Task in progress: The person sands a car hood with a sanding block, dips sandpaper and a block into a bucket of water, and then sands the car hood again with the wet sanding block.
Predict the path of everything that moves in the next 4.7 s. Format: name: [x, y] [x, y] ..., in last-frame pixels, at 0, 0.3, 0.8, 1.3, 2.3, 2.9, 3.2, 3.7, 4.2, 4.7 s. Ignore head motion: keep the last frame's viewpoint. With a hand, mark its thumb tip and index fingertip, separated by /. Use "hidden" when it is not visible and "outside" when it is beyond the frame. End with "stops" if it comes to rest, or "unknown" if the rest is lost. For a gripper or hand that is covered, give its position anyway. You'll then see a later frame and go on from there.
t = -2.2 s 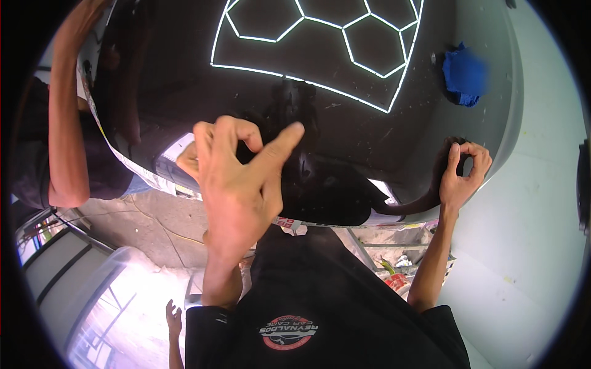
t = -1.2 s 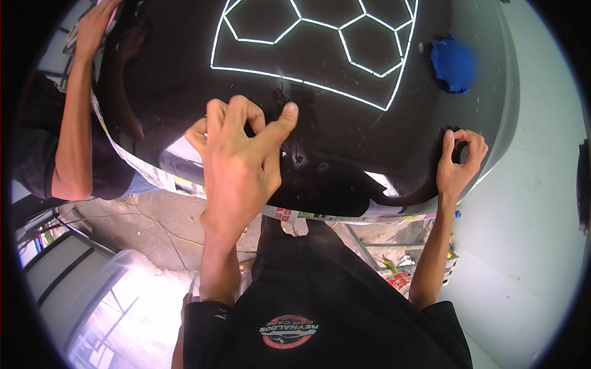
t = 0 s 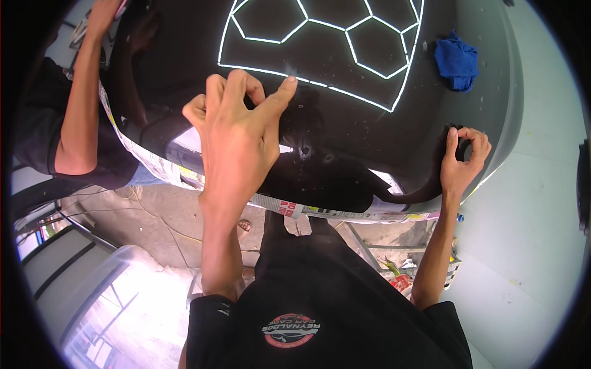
left hand: [272, 114]/[291, 91] [275, 122]/[294, 99] [274, 112]/[291, 91] [276, 121]/[292, 101] [280, 119]/[293, 98] [316, 212]/[323, 205] [295, 236]/[289, 233] [256, 228]/[257, 231] [252, 219]/[254, 221] [242, 218]/[245, 218]

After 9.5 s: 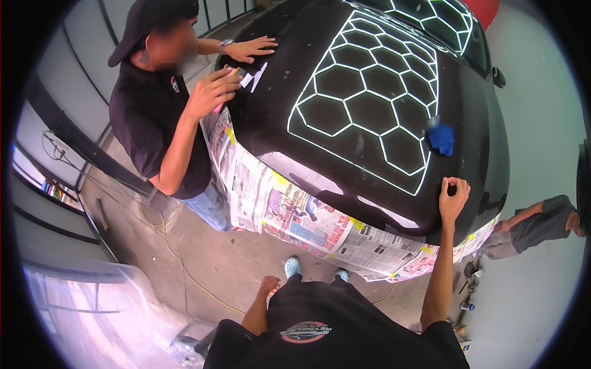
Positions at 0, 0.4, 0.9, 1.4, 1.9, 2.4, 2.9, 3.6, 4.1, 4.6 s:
left hand: [279, 278]/[280, 280] [279, 277]/[281, 279] [277, 276]/[279, 278] [277, 277]/[278, 278] [277, 277]/[278, 278] [275, 277]/[275, 278] [271, 277]/[272, 278] [271, 278]/[271, 278] [268, 276]/[268, 276] [243, 86]/[251, 84]

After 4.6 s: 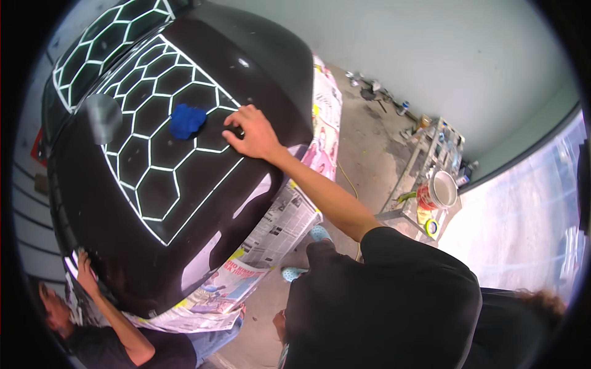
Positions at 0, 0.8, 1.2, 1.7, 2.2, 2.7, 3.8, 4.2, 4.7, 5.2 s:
left hand: [110, 271]/[110, 263] [93, 265]/[94, 258] [98, 291]/[98, 286] [230, 285]/[233, 284] [288, 289]/[294, 288] [328, 294]/[331, 296] [356, 299]/[358, 300] [354, 333]/[352, 330] [389, 289]/[385, 288] [367, 295]/[363, 293]
right hand: [228, 132]/[231, 123] [221, 142]/[225, 133] [217, 147]/[221, 138] [217, 150]/[223, 141] [223, 142]/[227, 138] [228, 147]/[231, 142] [248, 268]/[249, 265] [339, 337]/[329, 343] [318, 362]/[313, 368] outside

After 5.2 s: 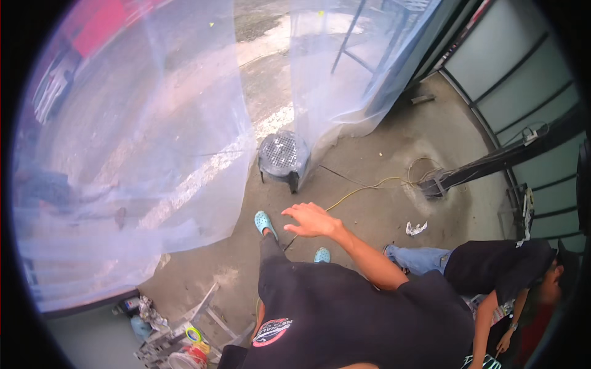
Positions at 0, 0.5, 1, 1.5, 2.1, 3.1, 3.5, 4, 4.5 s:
dark green sandpaper sheet: [450, 326] [450, 326] [450, 326] [450, 326] [450, 326] [417, 363] [374, 361] [288, 337] [201, 302]
black and pink sanding block: [484, 363] [484, 363] [484, 363] [484, 363] [484, 363] [458, 343] [400, 359] [291, 340] [244, 339]
left hand: [266, 288]/[269, 287] [210, 207]/[212, 208] [277, 200]/[279, 203] [328, 212]/[327, 214] [370, 225]/[367, 228] [381, 222]/[378, 221] [384, 266]/[379, 264] [296, 338]/[291, 333] [248, 339]/[253, 334]
right hand: [287, 227]/[284, 212] [258, 200]/[265, 193] [389, 249]/[392, 251] [429, 348]/[433, 332] [454, 336]/[454, 348] [433, 364]/outside outside [278, 348]/[278, 349] [188, 309]/[188, 307]

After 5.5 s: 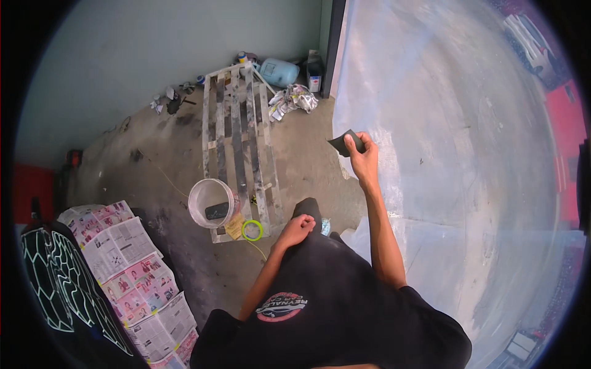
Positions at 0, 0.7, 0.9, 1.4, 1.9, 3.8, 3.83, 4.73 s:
dark green sandpaper sheet: [344, 144] [401, 79] [445, 93] [514, 119] hidden hidden hidden hidden
translucent plastic curtain: [443, 166] [444, 127] [447, 135] [500, 151] [501, 186] hidden hidden hidden
left hand: [313, 222]/[312, 218] [322, 115]/[320, 117] [337, 86]/[337, 88] [393, 73]/[392, 77] [388, 51]/[388, 56] outside outside outside
right hand: [345, 133]/[348, 141] [407, 75]/[406, 79] [452, 91]/[452, 93] [522, 116]/[522, 119] [525, 123]/[528, 130] [381, 17]/[384, 19] [379, 13]/[381, 15] outside

